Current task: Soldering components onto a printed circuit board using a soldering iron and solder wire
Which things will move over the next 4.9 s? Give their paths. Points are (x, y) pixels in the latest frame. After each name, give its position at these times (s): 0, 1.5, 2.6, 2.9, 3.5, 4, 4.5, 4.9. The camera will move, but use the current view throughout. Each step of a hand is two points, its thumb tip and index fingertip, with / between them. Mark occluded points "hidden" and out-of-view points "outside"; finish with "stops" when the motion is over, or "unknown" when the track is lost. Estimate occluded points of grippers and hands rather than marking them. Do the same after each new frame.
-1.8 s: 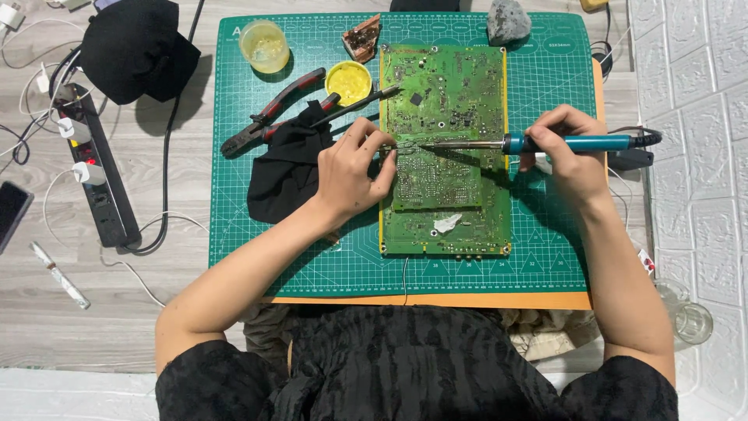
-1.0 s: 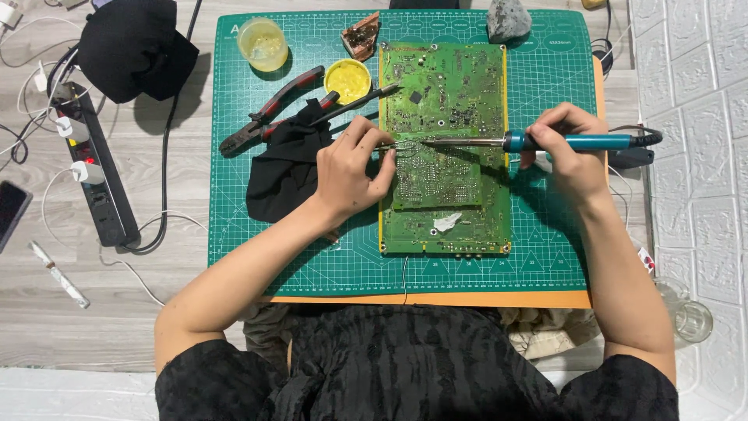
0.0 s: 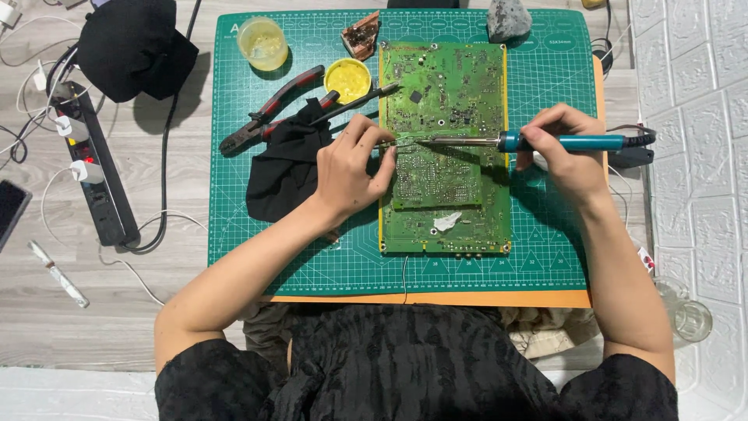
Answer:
right hand: (525, 132)/(527, 137) (533, 133)/(534, 133) (539, 129)/(540, 131) (536, 133)/(538, 133) (540, 131)/(543, 135) (533, 135)/(538, 137) (540, 132)/(540, 133) (547, 128)/(546, 129)

